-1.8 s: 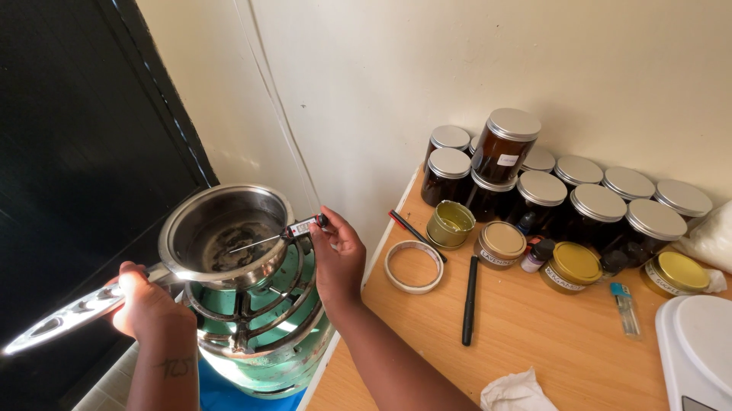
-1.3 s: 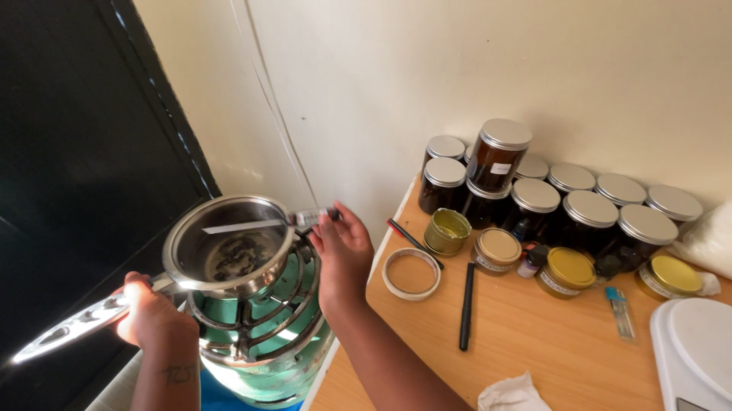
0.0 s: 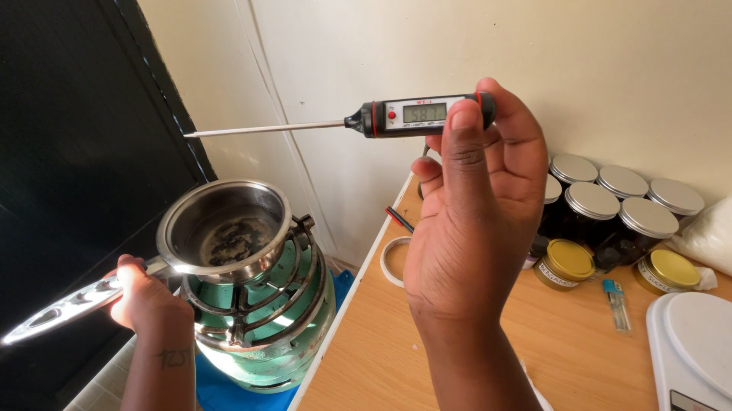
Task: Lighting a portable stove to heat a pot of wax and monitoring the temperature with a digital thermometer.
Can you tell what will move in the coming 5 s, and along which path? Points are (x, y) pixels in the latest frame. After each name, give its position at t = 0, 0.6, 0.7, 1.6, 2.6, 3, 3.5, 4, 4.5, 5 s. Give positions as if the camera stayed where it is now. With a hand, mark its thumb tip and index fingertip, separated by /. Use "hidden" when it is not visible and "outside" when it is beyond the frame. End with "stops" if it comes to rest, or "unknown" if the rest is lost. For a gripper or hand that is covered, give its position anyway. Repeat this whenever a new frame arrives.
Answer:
digital probe thermometer: (383, 119) (289, 164) (274, 181) (277, 219) stops
left hand: (138, 264)/(139, 277) (137, 262)/(139, 272) (134, 261)/(139, 276) (132, 260)/(135, 265) (126, 260)/(126, 264) (125, 259)/(125, 264) (127, 258)/(126, 265) (128, 259)/(130, 268) (125, 259)/(125, 264) (125, 259)/(123, 265)
right hand: (466, 117)/(489, 95) (344, 153)/(354, 141) (315, 169)/(326, 162) (292, 211)/(304, 198) stops

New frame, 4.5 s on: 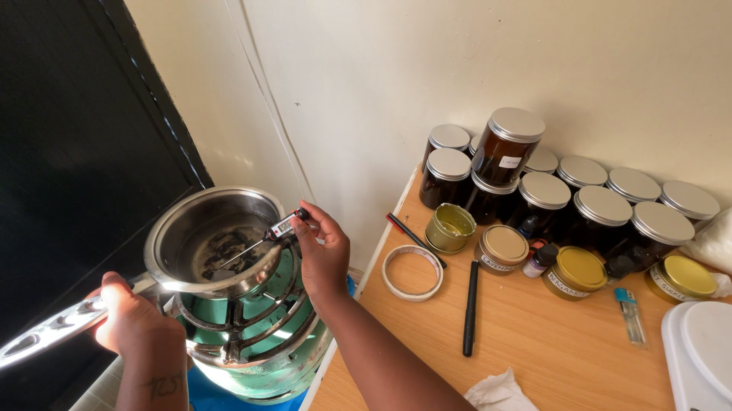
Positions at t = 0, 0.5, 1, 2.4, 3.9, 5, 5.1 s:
digital probe thermometer: (277, 231) (276, 230) (276, 230) (315, 215) (536, 234) (505, 255) (474, 259)
white paper tissue: (499, 394) (499, 394) (499, 394) (499, 394) (456, 307) (451, 283) (453, 280)
left hand: (111, 276)/(111, 281) (111, 276)/(109, 282) (110, 276)/(110, 283) (146, 298)/(137, 321) (456, 305)/(438, 300) (423, 276)/(440, 267) (412, 273)/(431, 263)
right hand: (294, 220)/(302, 203) (295, 220)/(301, 203) (295, 221)/(301, 204) (334, 205)/(345, 186) (576, 248)/(563, 252) (545, 262)/(525, 266) (522, 268)/(518, 270)

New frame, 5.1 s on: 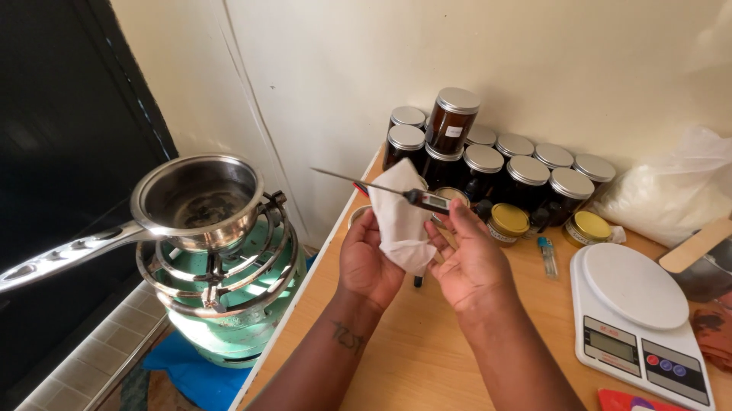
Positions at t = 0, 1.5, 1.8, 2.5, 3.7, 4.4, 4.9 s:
digital probe thermometer: (419, 199) (394, 209) (388, 202) (424, 205) (439, 213) (448, 213) (419, 214)
white paper tissue: (403, 217) (405, 221) (406, 224) (421, 240) (426, 253) (412, 249) (421, 251)
left hand: (370, 214)/(386, 206) (409, 223)/(404, 212) (405, 225)/(405, 215) (424, 227)/(431, 220) (435, 229)/(433, 232) (406, 213)/(417, 224) (428, 232)/(423, 218)
right hand: (453, 201)/(454, 207) (423, 209)/(429, 211) (415, 215)/(419, 217) (444, 207)/(438, 205) (441, 195)/(427, 197) (458, 184)/(425, 193) (428, 208)/(407, 206)

